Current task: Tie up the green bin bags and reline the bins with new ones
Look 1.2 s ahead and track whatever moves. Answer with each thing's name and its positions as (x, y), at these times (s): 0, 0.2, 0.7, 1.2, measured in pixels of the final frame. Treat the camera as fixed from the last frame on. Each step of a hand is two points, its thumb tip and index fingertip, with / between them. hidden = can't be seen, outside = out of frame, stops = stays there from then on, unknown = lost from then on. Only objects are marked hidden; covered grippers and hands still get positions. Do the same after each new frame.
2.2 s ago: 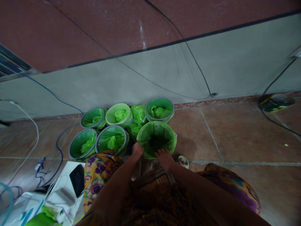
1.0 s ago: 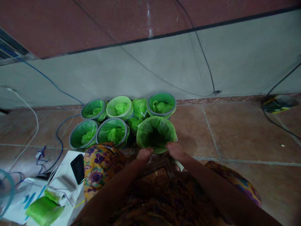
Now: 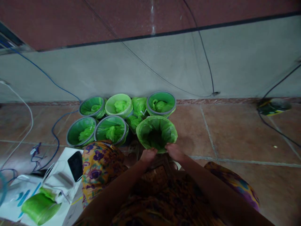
left hand: (154, 154)/(156, 154) (152, 155)/(154, 154) (141, 151)/(146, 144) (150, 156)/(152, 156)

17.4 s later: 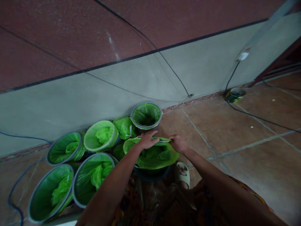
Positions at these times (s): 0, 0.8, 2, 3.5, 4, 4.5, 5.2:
filled green drawstring bag: (152, 154) (154, 155) (154, 154) (149, 159) (153, 158) (154, 157) (150, 158)
left hand: (159, 140)/(158, 132) (159, 141)/(158, 143) (157, 138)/(162, 140) (125, 155)/(125, 157) unknown
right hand: (172, 143)/(167, 144) (172, 142)/(168, 142) (162, 134)/(160, 136) (161, 136)/(159, 135) (166, 149)/(164, 147) (169, 144)/(165, 142) (161, 142)/(164, 143)

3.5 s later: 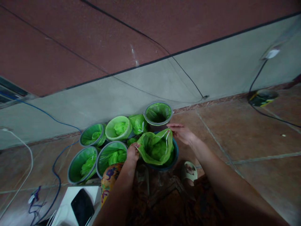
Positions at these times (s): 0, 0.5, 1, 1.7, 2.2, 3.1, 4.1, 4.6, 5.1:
right hand: (168, 128)/(166, 127) (173, 141)/(171, 140) (176, 138)/(173, 136) (168, 136)/(172, 138) (168, 144)/(169, 145) unknown

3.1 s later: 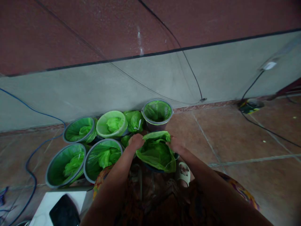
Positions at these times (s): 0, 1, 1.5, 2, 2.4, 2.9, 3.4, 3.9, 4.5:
filled green drawstring bag: (156, 152) (157, 147) (159, 149) (159, 153) (161, 152) (162, 156) (159, 152) stops
left hand: (144, 141)/(143, 141) (144, 130)/(144, 134) (142, 131)/(141, 133) (170, 128)/(173, 121) (168, 132)/(169, 137) (173, 150)/(176, 153) (165, 133)/(164, 139) (161, 139)/(166, 138) (162, 133)/(162, 136)

